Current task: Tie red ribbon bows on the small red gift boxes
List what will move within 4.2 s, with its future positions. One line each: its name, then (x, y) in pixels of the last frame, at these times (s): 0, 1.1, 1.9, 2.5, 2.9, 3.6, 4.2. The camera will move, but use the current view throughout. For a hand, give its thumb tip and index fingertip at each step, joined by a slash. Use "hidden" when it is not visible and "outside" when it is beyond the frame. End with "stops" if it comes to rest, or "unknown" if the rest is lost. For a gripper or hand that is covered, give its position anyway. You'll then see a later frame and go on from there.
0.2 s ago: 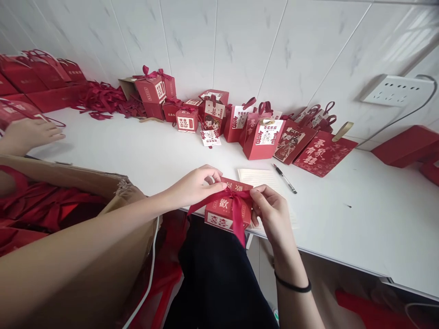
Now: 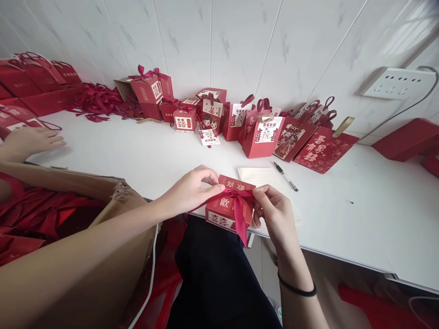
small red gift box with ribbon bow: (230, 204) (237, 203) (233, 200) (231, 204) (233, 205) (236, 205) (240, 207)
left hand: (226, 185)/(218, 189) (224, 191)/(215, 198) (236, 196)/(229, 199) (238, 195)/(228, 194) (225, 184)/(218, 192) (221, 184)/(211, 198) (227, 186)/(217, 203)
right hand: (254, 186)/(257, 202) (251, 223)/(255, 210) (221, 224)/(214, 224) (273, 194)/(261, 194) (247, 185)/(253, 201) (256, 189)/(259, 205) (258, 208)/(269, 231)

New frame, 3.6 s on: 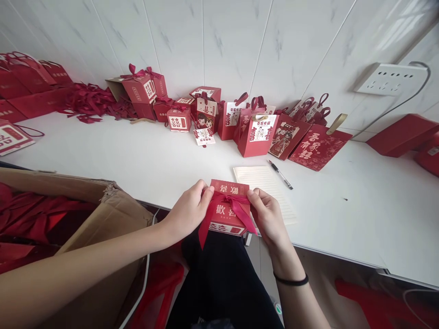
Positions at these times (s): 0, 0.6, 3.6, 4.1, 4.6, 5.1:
small red gift box with ribbon bow: (228, 207) (232, 209) (162, 203) hidden outside outside
left hand: (213, 186)/(203, 200) (218, 187)/(209, 204) (145, 201)/(138, 180) unknown
right hand: (248, 190)/(252, 205) (250, 209)/(261, 231) unknown

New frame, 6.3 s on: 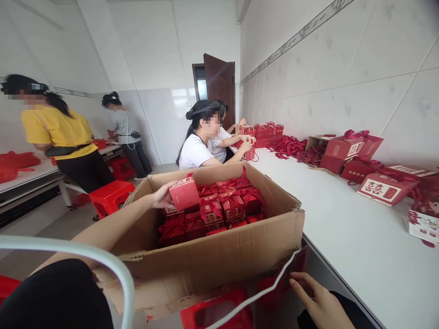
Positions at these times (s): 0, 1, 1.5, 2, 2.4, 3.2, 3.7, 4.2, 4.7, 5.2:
small red gift box with ribbon bow: (183, 195) (189, 214) (193, 212) hidden hidden hidden hidden hidden hidden hidden
left hand: (180, 181)/(185, 190) (185, 226)/(185, 198) (198, 213)/(196, 211) (378, 205)/(374, 196) outside outside outside outside outside outside

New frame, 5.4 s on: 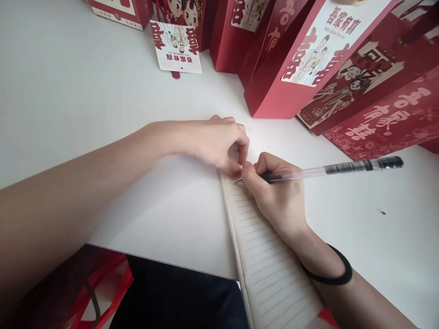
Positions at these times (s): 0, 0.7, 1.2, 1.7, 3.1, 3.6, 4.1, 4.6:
small red gift box with ribbon bow: hidden hidden hidden hidden hidden (148, 178) (146, 221) (137, 261)
lined paper notepad: (271, 258) (269, 255) (268, 251) (266, 210) (257, 223) (287, 253) hidden hidden
clear and black pen: (319, 171) (316, 173) (315, 171) (319, 175) hidden (345, 199) stops
left hand: (242, 174)/(236, 164) (242, 177)/(237, 166) (240, 177)/(236, 167) (236, 167)/(234, 160) unknown
right hand: (246, 165)/(258, 188) (247, 168)/(261, 188) (249, 169)/(266, 187) (303, 134)/(296, 130) (306, 151)/(280, 147) (243, 287)/(240, 266) unknown

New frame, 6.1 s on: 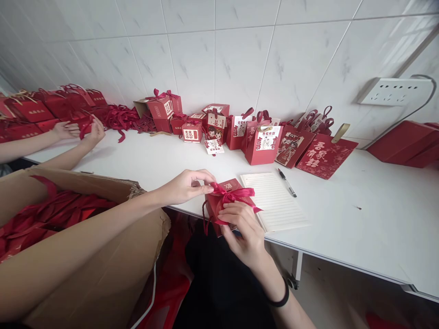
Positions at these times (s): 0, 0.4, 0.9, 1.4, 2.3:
left hand: (218, 189)/(217, 191) (219, 194)/(218, 192) (223, 191)/(223, 193) (216, 180)/(207, 188) (216, 186)/(213, 196)
right hand: (224, 221)/(219, 222) (222, 222)/(216, 222) (231, 230)/(225, 230) (257, 187)/(261, 208) (254, 187)/(254, 204)

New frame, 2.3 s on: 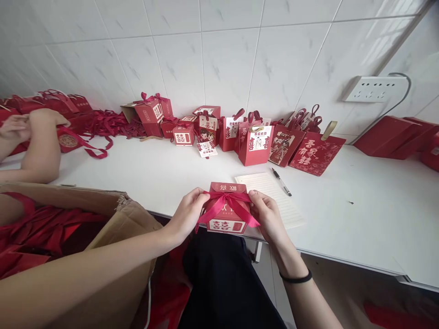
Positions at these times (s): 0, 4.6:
left hand: (210, 192)/(207, 202) (224, 178)/(223, 172)
right hand: (249, 190)/(250, 207) (284, 172)/(288, 174)

